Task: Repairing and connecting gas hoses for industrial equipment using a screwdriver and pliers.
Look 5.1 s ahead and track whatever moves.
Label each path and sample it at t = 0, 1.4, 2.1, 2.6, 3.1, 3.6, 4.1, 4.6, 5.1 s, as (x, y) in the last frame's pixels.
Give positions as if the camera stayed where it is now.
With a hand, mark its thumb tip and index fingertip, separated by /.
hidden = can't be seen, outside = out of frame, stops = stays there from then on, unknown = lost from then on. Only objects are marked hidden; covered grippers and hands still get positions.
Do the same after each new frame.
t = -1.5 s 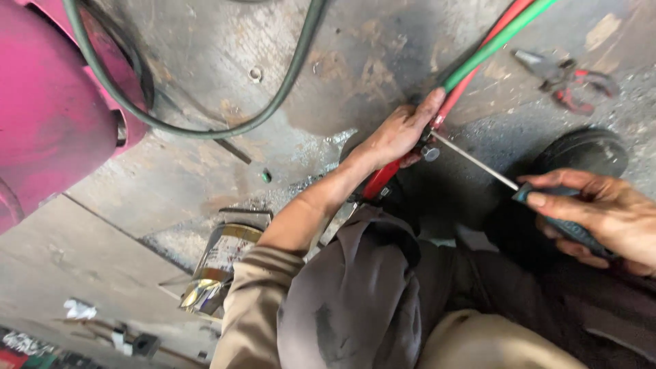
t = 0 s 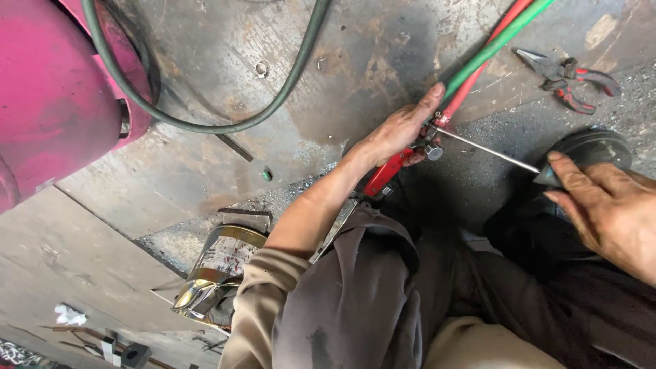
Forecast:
screwdriver with dark green handle: (541, 172) (532, 179) (529, 183) (526, 160) (527, 159) (529, 171) (562, 144) (611, 106) outside
gas cutting torch with red handle: (385, 174) (386, 172) (387, 172) (384, 168) (381, 165) (380, 167) (381, 167) (386, 171) (354, 153)
red and green twin gas hose: (486, 51) (489, 49) (498, 43) (486, 43) (479, 44) (483, 46) (492, 27) (558, 54) (580, 131)
left hand: (433, 89)/(440, 128) (433, 85)/(438, 124) (437, 82)/(441, 124) (432, 82)/(429, 133) (429, 79)/(427, 132) (428, 83)/(432, 130) (430, 99)/(436, 106) (465, 149)/(435, 140) (474, 160)/(450, 145)
right hand: (545, 198)/(551, 160) (536, 194)/(541, 170) (540, 202)/(545, 178) (549, 189)/(532, 156) (550, 183)/(546, 172) (543, 181)/(526, 166) unknown

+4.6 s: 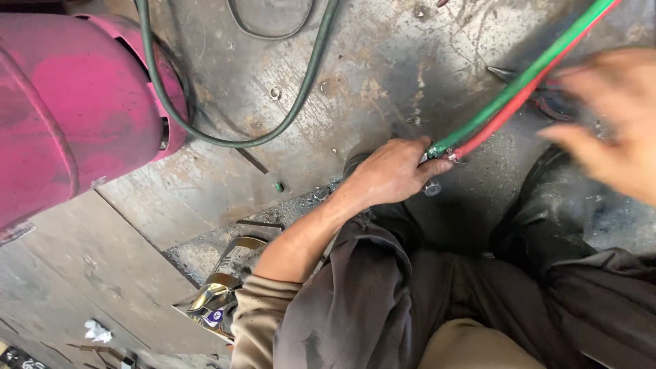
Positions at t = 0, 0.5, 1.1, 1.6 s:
screwdriver with dark green handle: (580, 128) (631, 76) (631, 76) hidden
gas cutting torch with red handle: (381, 187) (352, 170) (355, 190) (373, 178)
red and green twin gas hose: (525, 84) (550, 149) (530, 168) (586, 139)
left hand: (450, 166)/(426, 159) (458, 176)/(438, 163) (460, 195)/(434, 177) (477, 173)/(466, 168)
right hand: (543, 131)/(567, 80) (499, 175)/(519, 157) (520, 182)/(529, 155) (489, 206)/(505, 135)

